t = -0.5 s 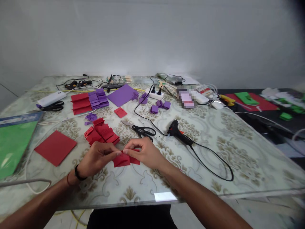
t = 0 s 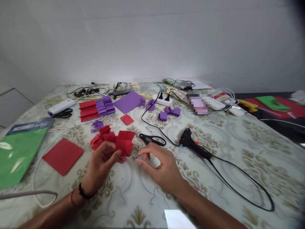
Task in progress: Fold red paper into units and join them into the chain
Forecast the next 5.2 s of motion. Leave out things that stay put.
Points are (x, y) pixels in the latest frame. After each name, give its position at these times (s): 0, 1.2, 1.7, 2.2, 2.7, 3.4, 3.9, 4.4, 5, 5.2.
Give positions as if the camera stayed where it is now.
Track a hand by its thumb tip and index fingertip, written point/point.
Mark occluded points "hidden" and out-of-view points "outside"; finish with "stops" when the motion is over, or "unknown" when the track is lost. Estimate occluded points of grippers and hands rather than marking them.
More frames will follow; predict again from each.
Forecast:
creased red paper piece: (124, 144) (132, 157) (130, 156) (132, 161) (131, 159) (131, 159) (129, 153) stops
left hand: (123, 151)/(117, 153) (123, 162)/(126, 168) (123, 164)/(126, 168) (123, 168)/(127, 168) (123, 167)/(129, 169) (130, 166)/(131, 168) (128, 164)/(125, 157) (128, 160)/(121, 150) (128, 160)/(118, 151) (128, 161)/(118, 153)
right hand: (138, 157)/(141, 158) (141, 163)/(132, 164) (138, 164)/(130, 162) (140, 166)/(133, 169) (139, 168)/(132, 167) (136, 158)/(135, 167) (133, 160)/(135, 157) (133, 158)/(138, 148) (132, 160)/(140, 147) (130, 162)/(132, 159)

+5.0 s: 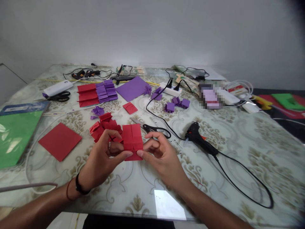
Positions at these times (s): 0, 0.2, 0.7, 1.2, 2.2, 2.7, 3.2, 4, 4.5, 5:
creased red paper piece: (133, 142) (133, 143) (139, 143) (140, 151) (136, 148) (132, 147) (131, 149) (133, 145) (132, 149) (131, 152)
left hand: (131, 151)/(120, 141) (131, 152)/(121, 144) (128, 154)/(130, 143) (130, 156)/(132, 160) (130, 154)/(127, 163) unknown
right hand: (136, 151)/(144, 138) (134, 154)/(136, 150) (136, 152)/(137, 151) (134, 157)/(133, 154) (134, 154)/(129, 151) (132, 154)/(137, 165) (132, 154)/(140, 165) (135, 152)/(142, 160) (141, 144)/(141, 142) (144, 144)/(141, 137)

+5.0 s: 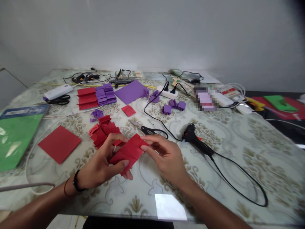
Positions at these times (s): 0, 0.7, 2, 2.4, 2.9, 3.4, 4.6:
creased red paper piece: (129, 153) (129, 150) (131, 148) (128, 148) (129, 151) (131, 154) (140, 159)
left hand: (129, 160)/(126, 147) (126, 158)/(133, 150) (127, 150)/(128, 155) (124, 151)/(126, 148) (124, 153)/(131, 146) (125, 154)/(135, 145) (129, 161)/(133, 159)
right hand: (142, 146)/(139, 139) (142, 148)/(135, 142) (130, 160)/(132, 157) (140, 150)/(133, 138) (141, 150)/(129, 142) (143, 150)/(136, 152) (135, 156)/(134, 147)

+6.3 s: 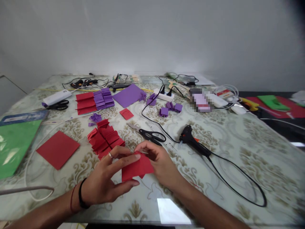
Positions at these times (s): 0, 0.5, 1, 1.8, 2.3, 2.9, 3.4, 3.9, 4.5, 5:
creased red paper piece: (137, 167) (129, 160) (125, 162) (120, 105) (117, 93) (113, 75) (128, 86) (127, 80) (134, 68) (127, 68)
left hand: (135, 179)/(139, 157) (123, 157)/(127, 152) (127, 159)/(127, 155) (118, 106)/(118, 97) unknown
right hand: (132, 161)/(136, 155) (134, 157)/(134, 154) (136, 161)/(129, 155) (135, 104)/(134, 89) (197, 96)/(198, 95) (120, 98)/(127, 38) (133, 79)/(126, 50) (133, 81)/(137, 46) (146, 69)/(139, 43) (159, 67)/(142, 29)

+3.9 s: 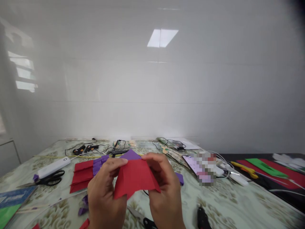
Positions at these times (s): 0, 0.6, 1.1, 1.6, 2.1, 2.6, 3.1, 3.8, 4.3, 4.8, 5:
creased red paper piece: (135, 176) (139, 164) (134, 163) (137, 168) (136, 170) (138, 174) (140, 170) (136, 173) (137, 183) (143, 180) (143, 184)
left hand: (122, 175)/(127, 164) (132, 168)/(136, 155) (129, 163)/(131, 162) (132, 163)/(136, 161) (132, 164)/(136, 162) (127, 162)/(131, 164) (134, 167)/(133, 163) (128, 163)/(129, 168) (135, 169)/(135, 179) (137, 172)/(136, 173) (136, 173)/(139, 175)
right hand: (139, 175)/(141, 160) (146, 162)/(141, 152) (154, 164)/(142, 145) (141, 164)/(137, 162) (142, 165)/(139, 162) (145, 163)/(144, 169) (146, 160)/(144, 161) (141, 163)/(140, 168) (137, 166)/(136, 171) (142, 165)/(140, 169) (139, 168)/(136, 171)

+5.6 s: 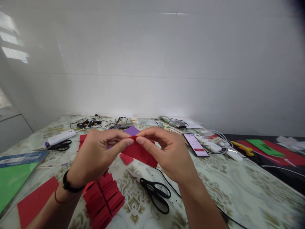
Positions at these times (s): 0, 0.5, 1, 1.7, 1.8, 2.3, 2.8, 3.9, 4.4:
creased red paper piece: (139, 151) (135, 147) (134, 141) (130, 154) (130, 156) (132, 167) (127, 146) (135, 157) (137, 153)
left hand: (131, 140)/(134, 143) (129, 136)/(129, 143) (133, 143)/(132, 140) (131, 140)/(134, 147) (130, 140)/(131, 149) (134, 147)/(134, 158) (122, 133)/(123, 141) (120, 139)/(127, 142) (130, 141)/(130, 136)
right hand: (137, 137)/(135, 139) (140, 135)/(138, 141) (139, 137)/(137, 139) (139, 139)/(136, 143) (140, 138)/(138, 143) (139, 148)/(139, 153) (152, 133)/(152, 134) (150, 142)/(139, 149) (135, 140)/(136, 134)

